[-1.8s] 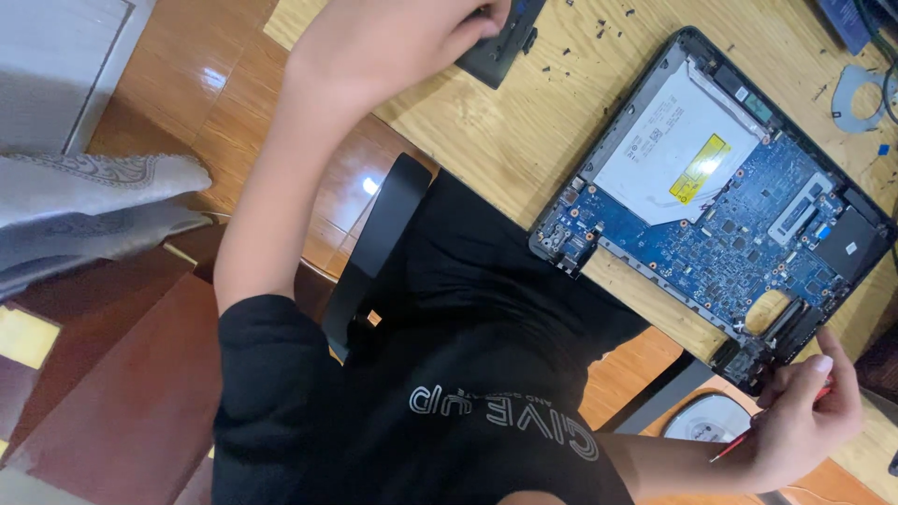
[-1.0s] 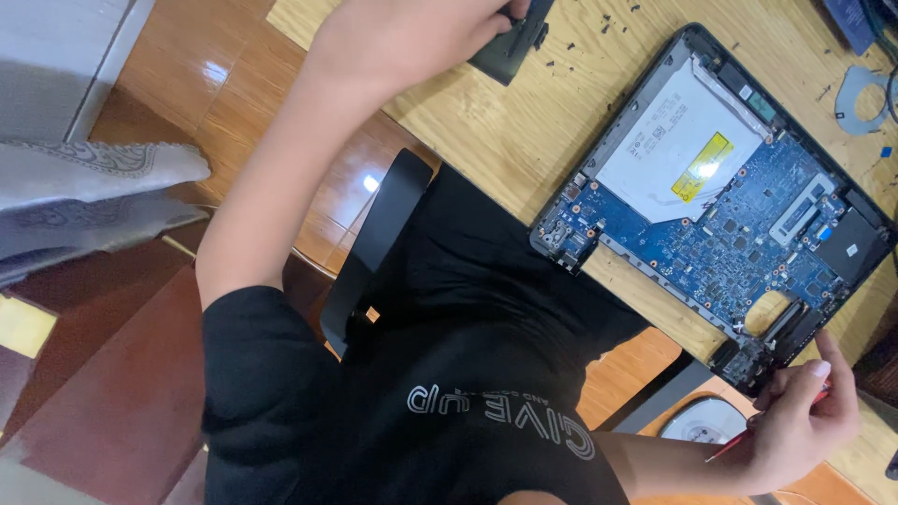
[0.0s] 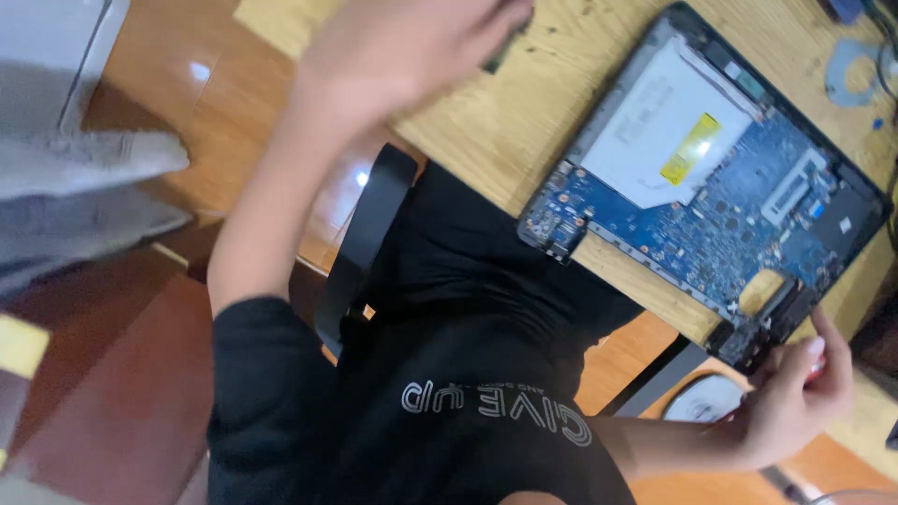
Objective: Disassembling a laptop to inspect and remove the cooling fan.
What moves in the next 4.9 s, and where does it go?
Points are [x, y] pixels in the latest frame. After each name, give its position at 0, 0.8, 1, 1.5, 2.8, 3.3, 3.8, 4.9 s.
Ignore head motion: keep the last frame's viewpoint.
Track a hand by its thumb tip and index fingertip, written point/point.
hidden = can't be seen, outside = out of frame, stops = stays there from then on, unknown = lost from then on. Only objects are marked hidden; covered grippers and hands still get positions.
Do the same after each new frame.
red-handled screwdriver: [783, 389] [795, 382] [832, 411] [771, 459] [737, 434] [755, 430] [758, 426] hidden
tiny screw: hidden hidden hidden [730, 316] [693, 322] [692, 299] [719, 321] hidden
left hand: [536, 60]/[532, 44] [676, 160]/[671, 152] [694, 177]/[686, 171] [727, 310]/[731, 315] [700, 310]/[691, 315] [689, 292]/[687, 296] [688, 285]/[696, 302] [794, 318]/[826, 240]
right hand: [810, 335]/[807, 318] [794, 347]/[836, 328] [827, 380]/[886, 377] outside outside/[771, 493] [743, 461]/[799, 494] [756, 447]/[800, 469] unknown

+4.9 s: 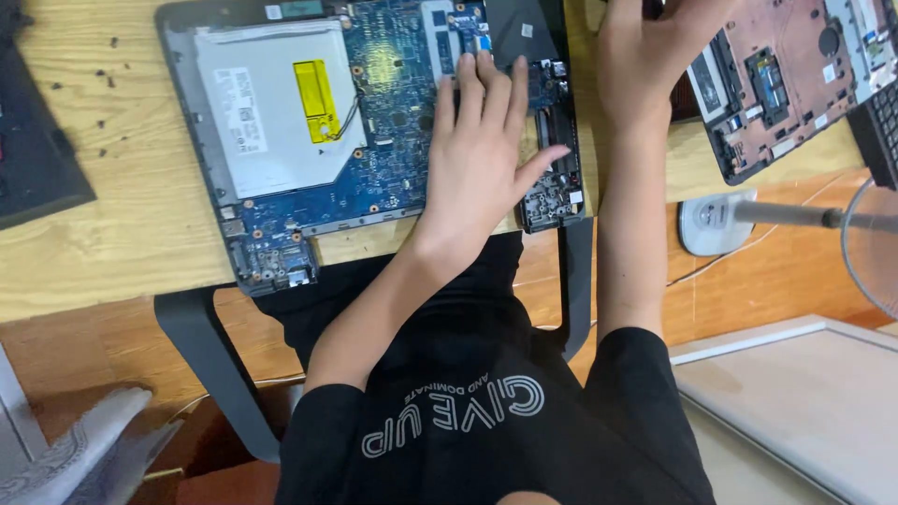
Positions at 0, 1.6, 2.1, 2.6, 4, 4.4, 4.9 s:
left hand: [565, 143]/[515, 61] [543, 128]/[514, 61] [544, 129]/[519, 61] [555, 147]/[536, 69] [558, 184]/[541, 101] [556, 186]/[539, 107] [561, 188]/[547, 107]

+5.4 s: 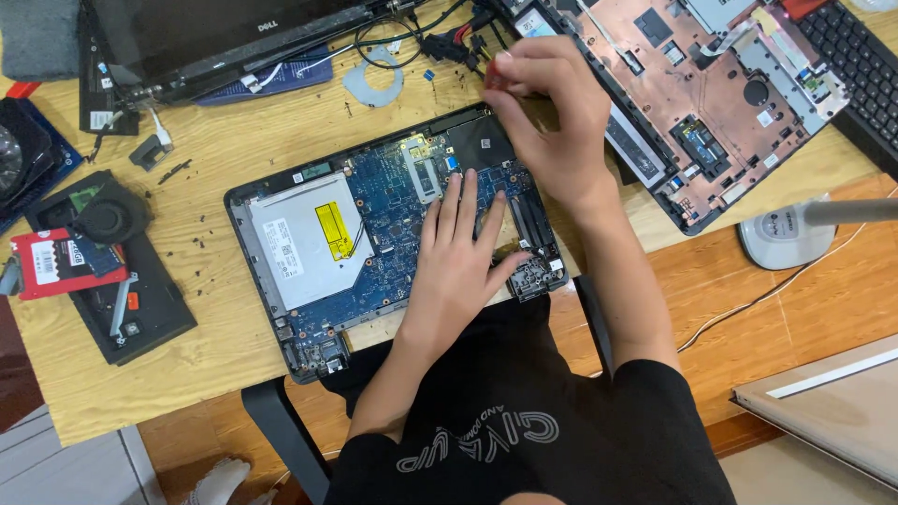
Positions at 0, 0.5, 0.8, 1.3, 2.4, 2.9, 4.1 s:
right hand: [495, 86]/[508, 53] [501, 79]/[517, 51] [508, 70]/[516, 41] [509, 64]/[516, 48] [500, 76]/[516, 70] [514, 65]/[515, 56] [505, 71]/[508, 61]

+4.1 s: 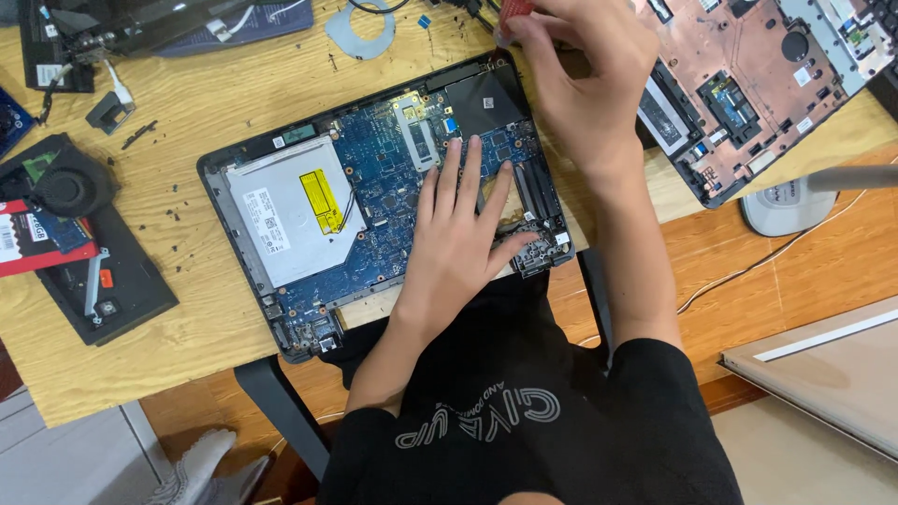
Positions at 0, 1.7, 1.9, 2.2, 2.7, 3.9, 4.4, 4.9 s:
red-handled screwdriver: [511, 20] hidden hidden hidden [498, 159] [473, 249] [450, 260] [431, 272]
tiny screw: hidden hidden hidden hidden hidden [300, 302] [309, 292] [306, 274]
left hand: [537, 236]/[503, 165] [533, 229]/[505, 162] [534, 227]/[504, 163] [535, 238]/[503, 177] [291, 277]/[273, 265] [302, 305]/[298, 295] [303, 295]/[310, 282] [306, 275]/[302, 266]

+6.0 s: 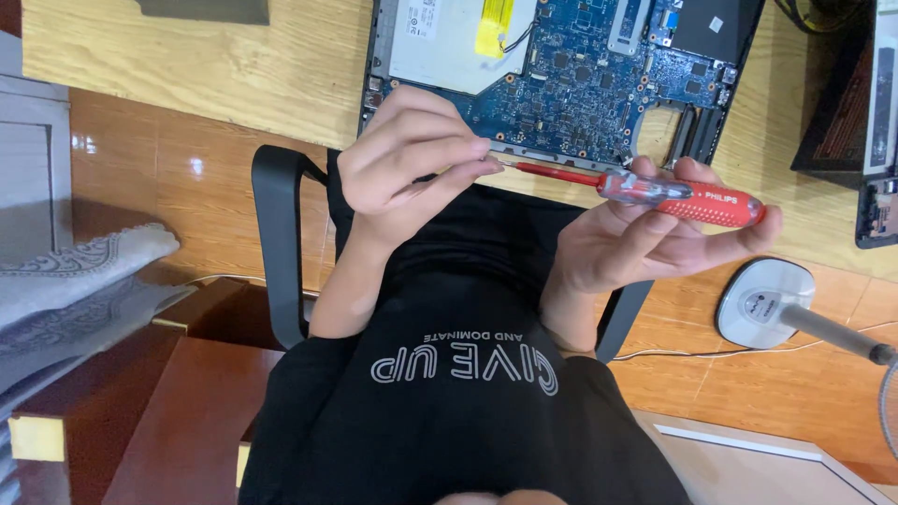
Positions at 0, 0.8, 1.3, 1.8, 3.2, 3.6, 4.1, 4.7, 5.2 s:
red-handled screwdriver: [645, 191] [637, 185] [600, 196] [591, 193] [782, 7] outside outside outside outside
tiny screw: [490, 159] [483, 115] [490, 100] [492, 99] hidden hidden hidden hidden hidden
left hand: [502, 168]/[482, 141] [480, 133]/[481, 102] [491, 125]/[486, 86] [492, 125]/[485, 82] [661, 181]/[677, 85] [676, 165]/[687, 64] [674, 165]/[678, 68] stops
right hand: [661, 205]/[776, 212] [647, 198]/[755, 214] [607, 207]/[692, 259] [594, 205]/[675, 253] [808, 8]/outside outside outside outside outside

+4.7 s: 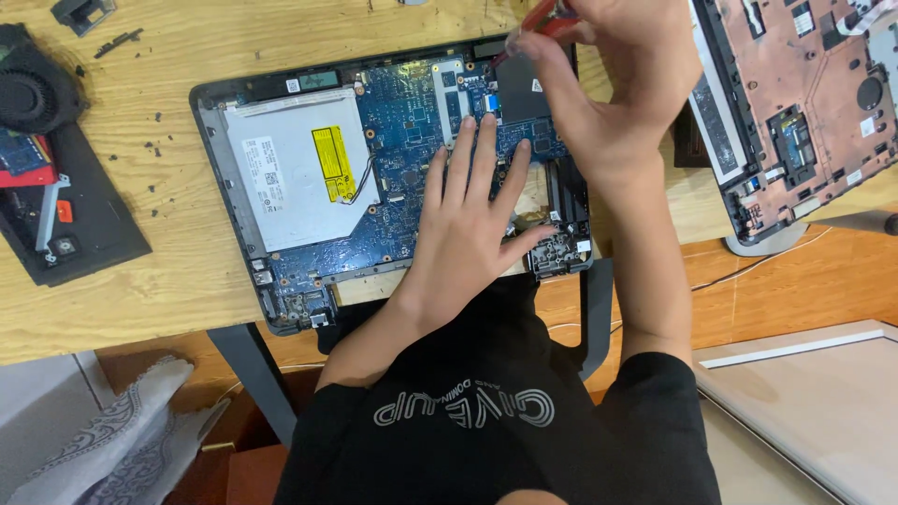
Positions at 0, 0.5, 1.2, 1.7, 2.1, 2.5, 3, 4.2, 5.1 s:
red-handled screwdriver: [530, 28] [523, 14] [529, 15] [545, 34] [549, 31] [535, 48] [542, 31] [545, 53] [542, 83]
left hand: [555, 229]/[521, 143] [557, 232]/[523, 142] [559, 231]/[525, 138] [561, 237]/[532, 145] [566, 241]/[534, 147] [563, 242]/[528, 151] [563, 245]/[529, 155] [541, 226]/[524, 149] [526, 219]/[517, 156]
right hand: [536, 29]/outside [551, 6]/outside [536, 31]/outside [537, 48]/outside [544, 54]/outside [530, 68]/[569, 20] [551, 52]/outside [561, 49]/[577, 14] [543, 81]/[573, 43]

